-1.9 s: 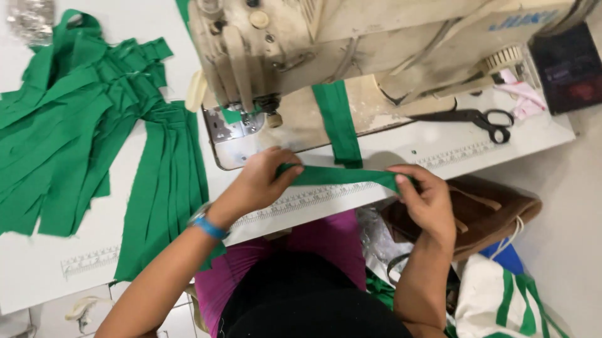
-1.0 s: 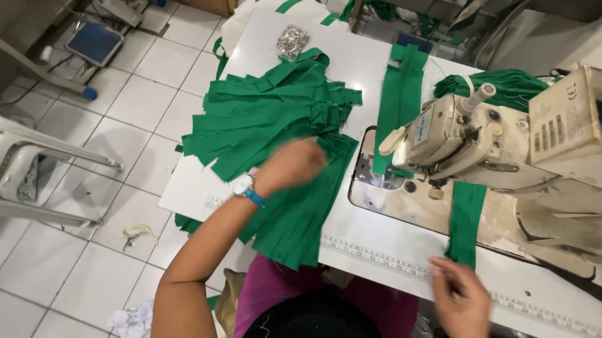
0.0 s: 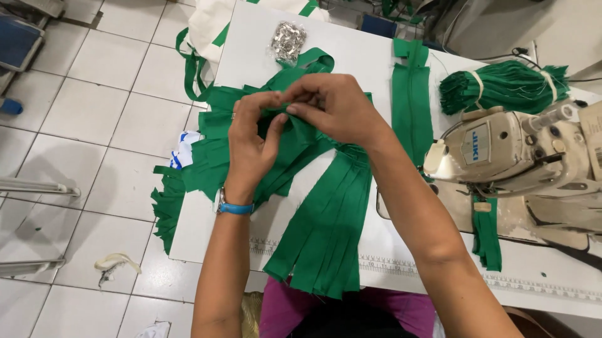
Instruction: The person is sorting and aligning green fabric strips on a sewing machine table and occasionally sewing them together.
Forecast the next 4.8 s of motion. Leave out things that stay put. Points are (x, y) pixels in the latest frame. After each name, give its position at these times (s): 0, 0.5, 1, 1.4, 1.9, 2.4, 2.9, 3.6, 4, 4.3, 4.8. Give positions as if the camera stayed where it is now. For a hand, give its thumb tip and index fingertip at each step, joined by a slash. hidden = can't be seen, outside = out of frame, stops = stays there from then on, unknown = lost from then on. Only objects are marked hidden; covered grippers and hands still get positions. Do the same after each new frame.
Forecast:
bunch of green fabric strips: (280, 136) (257, 135) (270, 154) (264, 154) (275, 152) (273, 151) (277, 158) (271, 151) (266, 158) (200, 164) (242, 165)
left hand: (282, 113)/(280, 100) (233, 112)/(243, 104) (258, 124)/(267, 119) (246, 119)/(254, 115) (260, 128)/(270, 123) (256, 119)/(256, 94) (266, 130)/(273, 124) (253, 129)/(255, 122) (247, 134)/(251, 133) (174, 133)/(150, 103) (220, 135)/(229, 122)
right hand: (289, 107)/(280, 97) (328, 135)/(324, 127) (324, 114)/(319, 111) (322, 139)/(316, 110) (276, 109)/(271, 85) (324, 131)/(323, 123) (291, 99)/(281, 87) (332, 123)/(335, 117) (291, 91)/(269, 82) (304, 106)/(311, 102) (309, 120)/(295, 131)

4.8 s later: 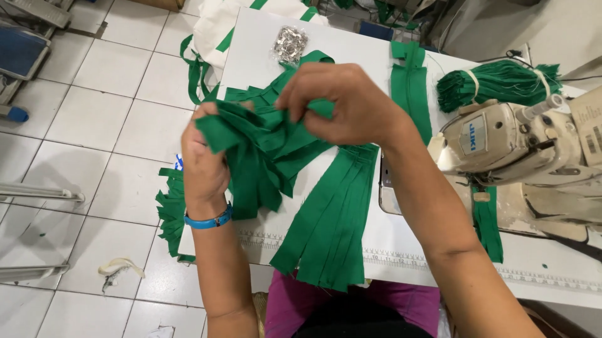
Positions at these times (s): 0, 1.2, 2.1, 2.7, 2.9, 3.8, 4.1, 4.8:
bunch of green fabric strips: (246, 155) (303, 170) (485, 260) (489, 216) (497, 221) stops
bunch of green fabric strips: hidden hidden hidden hidden hidden (271, 129) (298, 132) (310, 137)
left hand: (227, 124)/(235, 114) (283, 151)/(292, 141) (476, 254)/(480, 246) (506, 209)/(524, 204) (432, 252)/(447, 233) (262, 102)/(266, 99) (292, 109)/(298, 111) (305, 120)/(304, 117)
right hand: (311, 111)/(297, 120) (330, 131)/(302, 125) (528, 274)/(534, 270) (512, 233)/(514, 226) (533, 245)/(539, 238) (316, 128)/(316, 114) (325, 112)/(304, 111) (337, 125)/(334, 116)

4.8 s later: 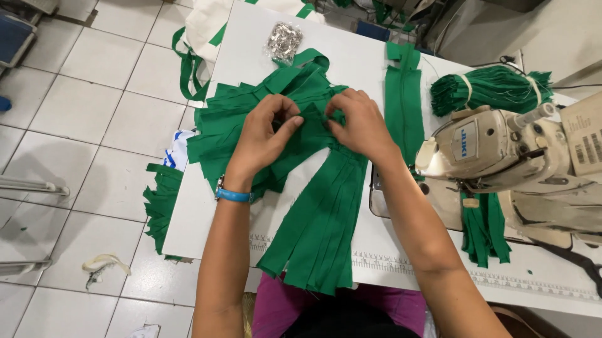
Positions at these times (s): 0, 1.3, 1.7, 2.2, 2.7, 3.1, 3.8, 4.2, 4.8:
bunch of green fabric strips: (303, 136) (283, 125) (295, 142) (271, 141) (282, 142) (274, 138) (258, 147) (281, 149) (278, 155)
left hand: (298, 119)/(297, 116) (271, 100)/(278, 93) (294, 125)/(295, 121) (261, 118)/(256, 83) (272, 117)/(274, 110) (266, 112)/(270, 95) (243, 129)/(240, 97) (271, 129)/(277, 118) (268, 130)/(276, 121)
right hand: (331, 125)/(328, 116) (329, 127)/(329, 123) (331, 132)/(324, 115) (322, 108)/(326, 93) (292, 96)/(283, 77) (325, 121)/(327, 113) (328, 138)/(328, 122) (302, 99)/(290, 96) (307, 117)/(300, 97)

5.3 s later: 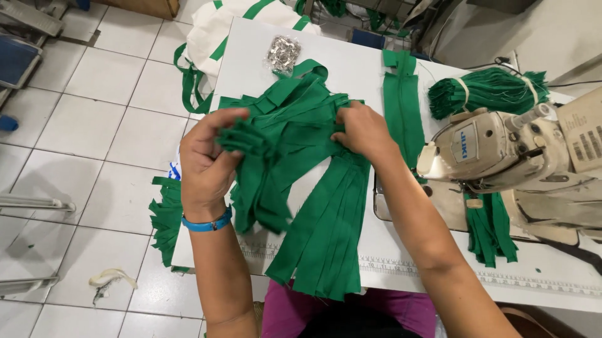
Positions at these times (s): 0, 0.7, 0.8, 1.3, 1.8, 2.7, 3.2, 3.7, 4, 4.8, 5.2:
bunch of green fabric strips: (256, 164) (291, 159) (292, 159) (417, 237) (601, 322) (593, 298) outside (575, 300) outside (527, 237) (507, 216)
left hand: (246, 148)/(241, 124) (284, 136)/(292, 133) (282, 138)/(293, 130) (378, 216)/(391, 203) (590, 323)/(573, 295) outside (601, 311)/(592, 267) (531, 293)/(554, 274) outside (513, 193)/(522, 194) (484, 200)/(489, 189)
right hand: (336, 137)/(340, 123) (309, 120)/(290, 101) (308, 122)/(294, 109) (447, 200)/(437, 187) outside outside outside outside outside (559, 267)/(564, 262) (521, 243)/(538, 240)

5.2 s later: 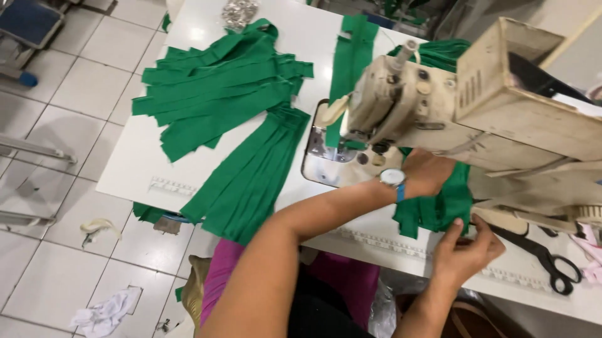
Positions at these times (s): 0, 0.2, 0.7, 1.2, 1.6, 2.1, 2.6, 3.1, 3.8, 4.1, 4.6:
bunch of green fabric strips: (454, 195) (442, 197) stops
bunch of green fabric strips: hidden hidden hidden (202, 59) (207, 59) (50, 54) (137, 50) (159, 74) (160, 56) (181, 72) (21, 26)
left hand: (441, 181)/(446, 168) (373, 218)/(391, 189) (262, 110)/(260, 104) (194, 57)/(197, 51) (200, 63)/(204, 54) (27, 47)/(24, 43) (131, 29)/(133, 33) (139, 44)/(141, 41) (155, 38)/(154, 37) (184, 56)/(188, 53) (26, 34)/(14, 30)
right hand: (459, 221)/(476, 219) (459, 231)/(472, 230) (283, 108)/(278, 93) (276, 80)/(290, 88) (228, 94)/(210, 96) (254, 48)/(261, 55) (231, 63)/(218, 57) (171, 28)/(180, 30) (251, 96)/(250, 86) (186, 61)/(170, 29) (267, 87)/(277, 75)

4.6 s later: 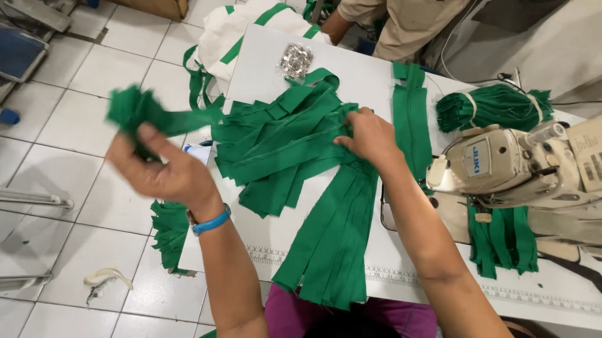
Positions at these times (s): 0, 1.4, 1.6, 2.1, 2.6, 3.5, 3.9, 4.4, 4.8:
bunch of green fabric strips: (149, 116) (245, 121) (273, 143) (250, 130) (272, 148) (206, 134) (288, 153) (230, 135) (200, 116)
left hand: (153, 125)/(141, 122) (237, 109)/(229, 106) (264, 115)/(263, 113) (230, 109)/(232, 109) (264, 120)/(270, 116) (178, 110)/(172, 110) (282, 120)/(280, 112) (200, 109)/(194, 109) (192, 113)/(187, 109)
right hand: (339, 139)/(346, 126) (312, 127)/(296, 123) (283, 136)/(270, 95) (286, 144)/(261, 123) (280, 132)/(251, 94) (351, 138)/(355, 129) (305, 129)/(296, 127) (337, 127)/(326, 125) (328, 143)/(320, 144)

